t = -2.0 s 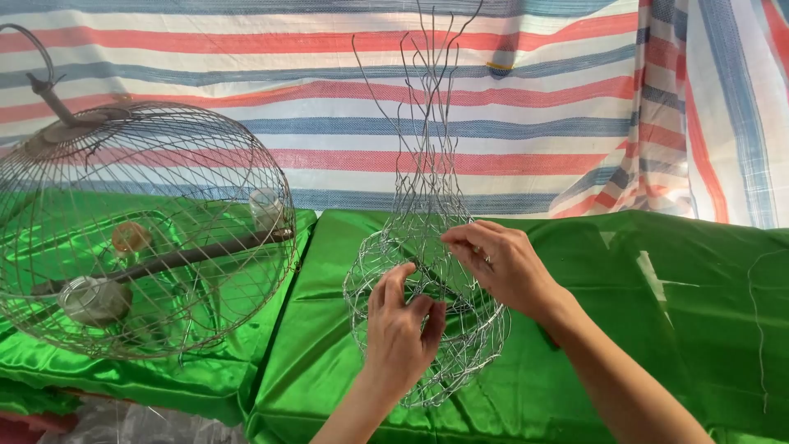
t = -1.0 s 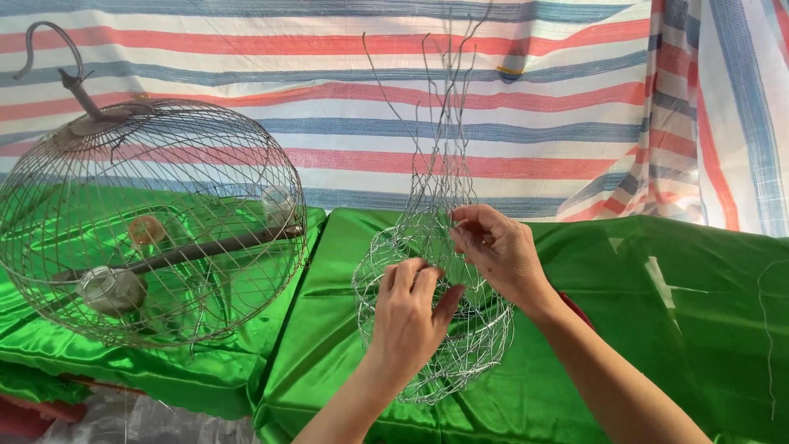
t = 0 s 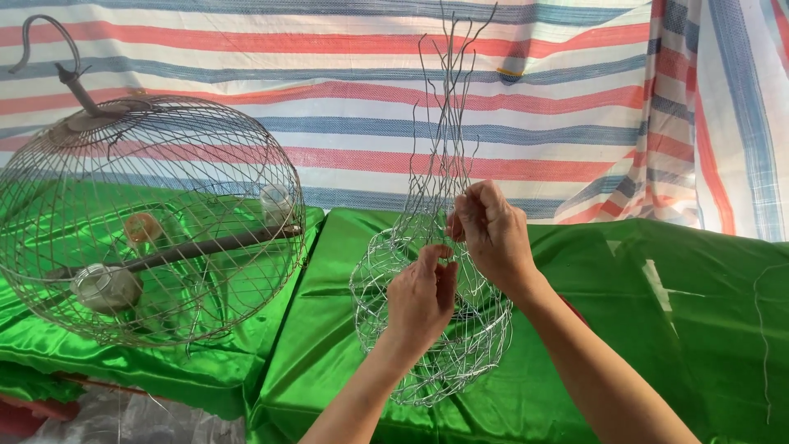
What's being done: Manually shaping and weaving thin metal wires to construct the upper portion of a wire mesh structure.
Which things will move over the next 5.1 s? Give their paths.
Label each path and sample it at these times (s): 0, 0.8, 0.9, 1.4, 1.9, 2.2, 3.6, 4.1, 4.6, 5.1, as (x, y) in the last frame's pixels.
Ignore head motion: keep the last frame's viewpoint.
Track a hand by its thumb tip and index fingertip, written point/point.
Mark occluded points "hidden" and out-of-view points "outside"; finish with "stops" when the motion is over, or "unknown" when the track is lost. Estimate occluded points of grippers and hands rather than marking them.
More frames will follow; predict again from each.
left hand: (450, 268)/(451, 256) (459, 275)/(458, 260) (459, 277)/(460, 263) (467, 275)/(469, 274) (461, 283)/(465, 269) (422, 319)/(416, 295) (414, 424)/(395, 391) unknown
right hand: (459, 197)/(460, 212) (465, 225)/(457, 212) (465, 226)/(459, 214) (466, 220)/(454, 219) (464, 213)/(452, 205) (494, 216)/(492, 193) (503, 306)/(506, 283) (500, 303)/(504, 281) (492, 311)/(500, 288) (479, 311)/(488, 290)

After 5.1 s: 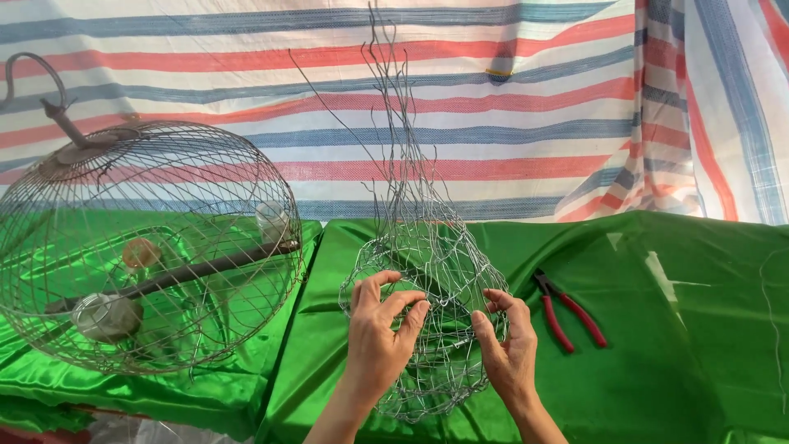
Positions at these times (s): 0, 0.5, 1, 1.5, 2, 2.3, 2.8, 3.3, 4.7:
silver woven wire mesh frame: (427, 314) (420, 284) (412, 294) (420, 310) stops
left hand: (425, 308)/(419, 296) (393, 286)/(396, 279) (400, 291)/(399, 289) (412, 291)/(407, 315) (419, 288)/(414, 309) (418, 285)/(411, 309) (421, 284)/(409, 310) (418, 274)/(414, 275) (430, 259)/(422, 253)
right hand: (478, 315)/(486, 293) (463, 306)/(470, 290) (434, 366)/(461, 326) (426, 397)/(468, 348) (464, 375)/(473, 339) (487, 282)/(490, 255) (452, 259)/(446, 241) (446, 256)/(446, 251) (443, 269)/(439, 241)

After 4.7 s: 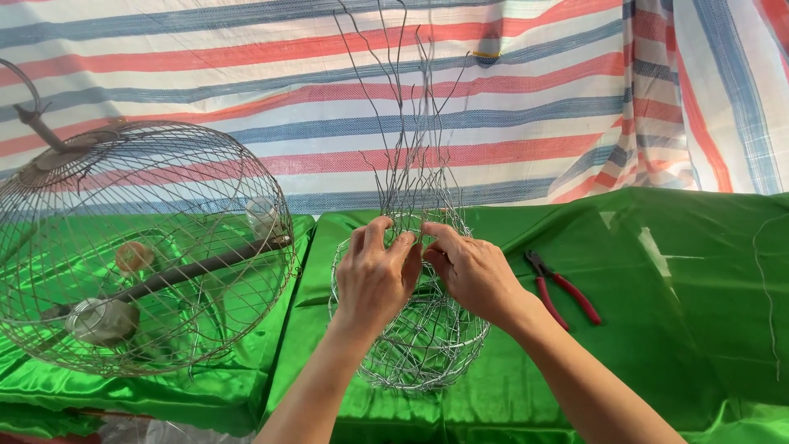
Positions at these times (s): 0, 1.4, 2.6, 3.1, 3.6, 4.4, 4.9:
silver woven wire mesh frame: (412, 298) (407, 296) (405, 295) (403, 295) (408, 298) (428, 302) (432, 309)
left hand: (417, 246)/(409, 240) (420, 239)/(405, 244) (408, 231)/(396, 235) (385, 279)/(361, 241) (349, 340)/(320, 308) (338, 350)/(353, 307) (356, 353)/(354, 316)
right hand: (431, 255)/(426, 227) (426, 250)/(427, 254) (424, 254)/(426, 259) (445, 258)/(439, 243) (488, 307)/(496, 274) (493, 357)/(513, 309) (490, 353)/(510, 309)

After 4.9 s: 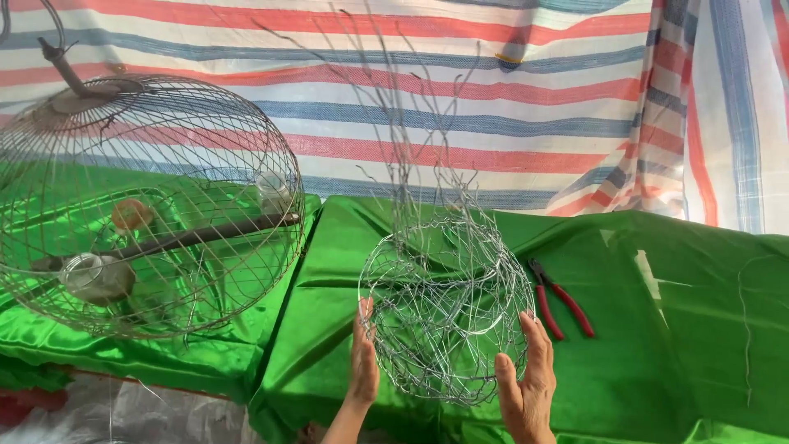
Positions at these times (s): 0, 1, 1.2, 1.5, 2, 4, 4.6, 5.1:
silver woven wire mesh frame: (446, 306) (463, 304) (464, 306) (465, 302) (447, 313) (463, 335) (468, 322) (454, 314)
left hand: (366, 340)/(361, 303) (378, 335)/(373, 300) (380, 334)/(375, 300) (382, 333)/(376, 300) (366, 336)/(362, 313) (365, 346)/(367, 315) (377, 333)/(371, 315) (370, 323)/(344, 293)
right hand: (504, 355)/(524, 314) (521, 353)/(535, 314) (521, 358)/(538, 315) (524, 359)/(538, 315) (506, 350)/(512, 335) (515, 411)/(533, 373) (522, 390)/(547, 340) (500, 385)/(525, 330)

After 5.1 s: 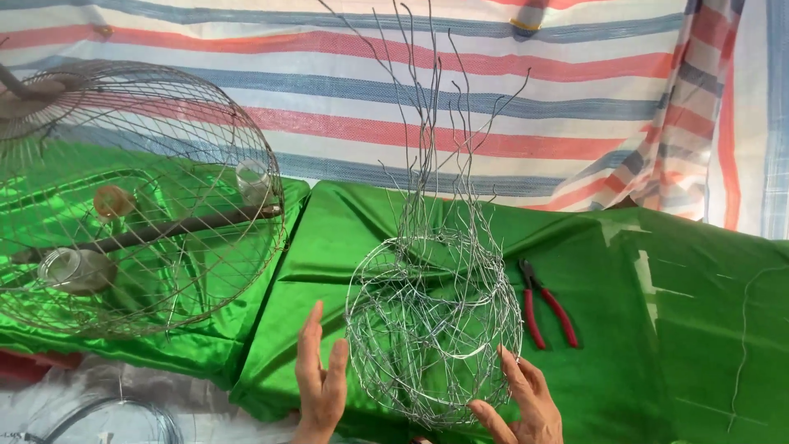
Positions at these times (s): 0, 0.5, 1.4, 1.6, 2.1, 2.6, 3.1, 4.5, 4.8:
silver woven wire mesh frame: (434, 328) (414, 328) (401, 330) (428, 314) (439, 326) (438, 336) (428, 337) (430, 330) (430, 331)
left hand: (342, 343)/(319, 307) (434, 330)/(397, 274) (395, 352)/(384, 353) (406, 343)/(397, 337) (407, 313)/(423, 321) (420, 329)/(426, 325) (426, 318)/(423, 300) (430, 326)/(431, 309) (441, 331)/(436, 306)
right hand: (473, 406)/(505, 350) (444, 427)/(469, 360) (451, 373)/(463, 318) (453, 352)/(473, 318) (468, 338)/(486, 308) (473, 342)/(489, 317) (471, 348)/(486, 323) (461, 353)/(480, 324) (461, 354)/(483, 325)

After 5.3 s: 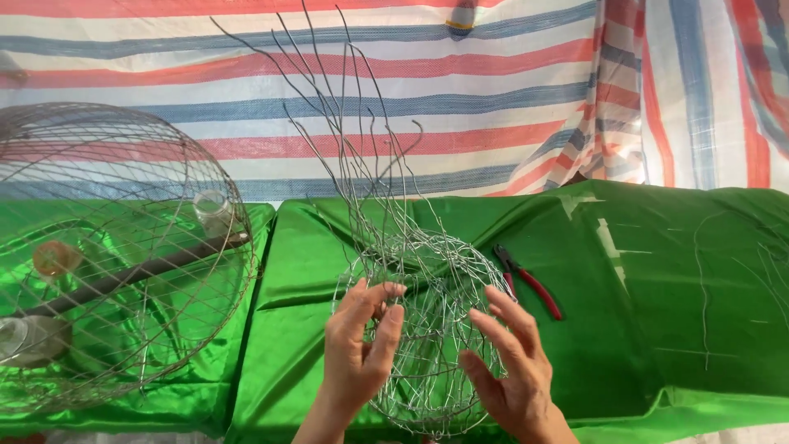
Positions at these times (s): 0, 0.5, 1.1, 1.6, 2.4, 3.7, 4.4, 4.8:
silver woven wire mesh frame: (423, 333) (421, 329) (412, 336) (425, 332) (440, 326) (437, 328) stops
left hand: (402, 313)/(404, 297) (404, 319)/(372, 292) (400, 327)/(373, 299) (415, 349)/(397, 293) (401, 321)/(376, 286) (448, 337)/(451, 309) (458, 345)/(442, 310) (456, 343)/(455, 331)
right hand: (463, 351)/(475, 312) (422, 351)/(424, 316) (442, 318)/(450, 275) (464, 318)/(465, 272) (478, 316)/(466, 295) (506, 299)/(491, 309) (492, 319)/(478, 326) (498, 317)/(484, 327)

